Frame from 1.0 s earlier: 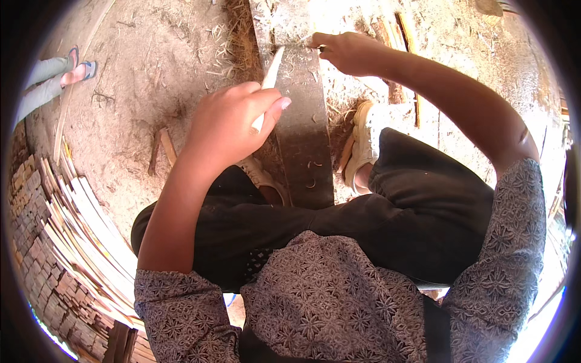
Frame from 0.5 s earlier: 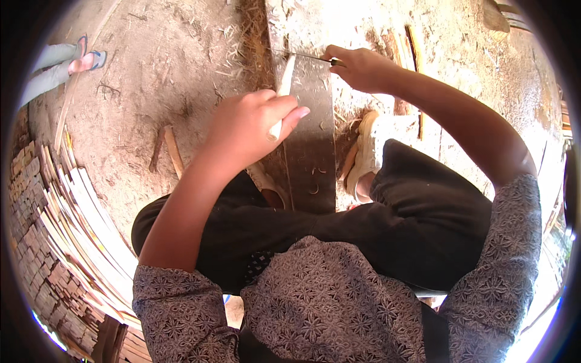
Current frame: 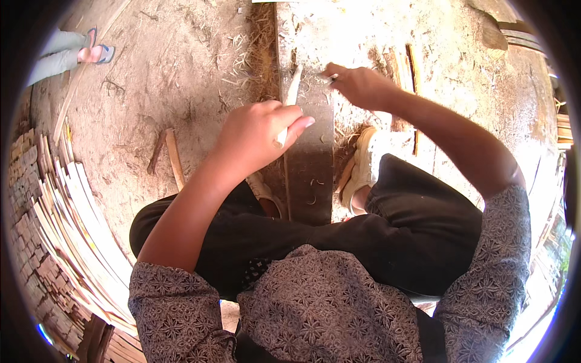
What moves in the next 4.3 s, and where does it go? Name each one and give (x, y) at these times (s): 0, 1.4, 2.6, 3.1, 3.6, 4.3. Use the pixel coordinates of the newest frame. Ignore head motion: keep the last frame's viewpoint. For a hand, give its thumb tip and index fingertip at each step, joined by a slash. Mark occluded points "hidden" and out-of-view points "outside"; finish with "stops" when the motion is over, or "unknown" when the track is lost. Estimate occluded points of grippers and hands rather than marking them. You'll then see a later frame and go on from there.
pale bamboo stick: (290, 102) (265, 89) (259, 91) (259, 90) (261, 85) (283, 104)
knife with dark handle: (329, 76) (304, 79) (300, 82) (312, 77) (331, 72) (333, 67)
left hand: (305, 122)/(295, 119) (262, 72)/(270, 95) (228, 80)/(254, 99) (223, 80)/(253, 98) (236, 74)/(261, 90) (270, 125)/(274, 104)
right hand: (334, 89)/(325, 80) (324, 87)/(318, 77) (321, 90)/(317, 80) (328, 87)/(328, 76) (338, 83)/(342, 79) (341, 76)/(325, 62)

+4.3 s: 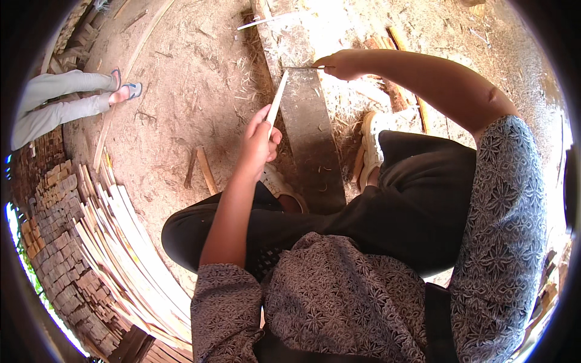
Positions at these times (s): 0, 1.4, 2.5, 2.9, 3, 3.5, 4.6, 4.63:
pale bamboo stick: (275, 105) (295, 109) (290, 104) (295, 107) (297, 107) (300, 103) (303, 109) (304, 109)
knife with dark handle: (318, 67) (307, 86) (305, 68) (309, 73) (311, 81) (313, 62) (317, 82) (317, 78)
left hand: (266, 124)/(270, 108) (291, 105)/(305, 103) (288, 103)/(301, 100) (294, 101)/(305, 100) (297, 101)/(308, 101) (305, 101)/(312, 103) (311, 104)/(313, 109) (311, 106)/(313, 110)
right hand: (326, 72)/(311, 65) (317, 90)/(312, 83) (312, 69)/(308, 66) (316, 76)/(313, 72) (322, 83)/(317, 79) (317, 64)/(314, 60) (327, 84)/(322, 78) (326, 83)/(321, 76)

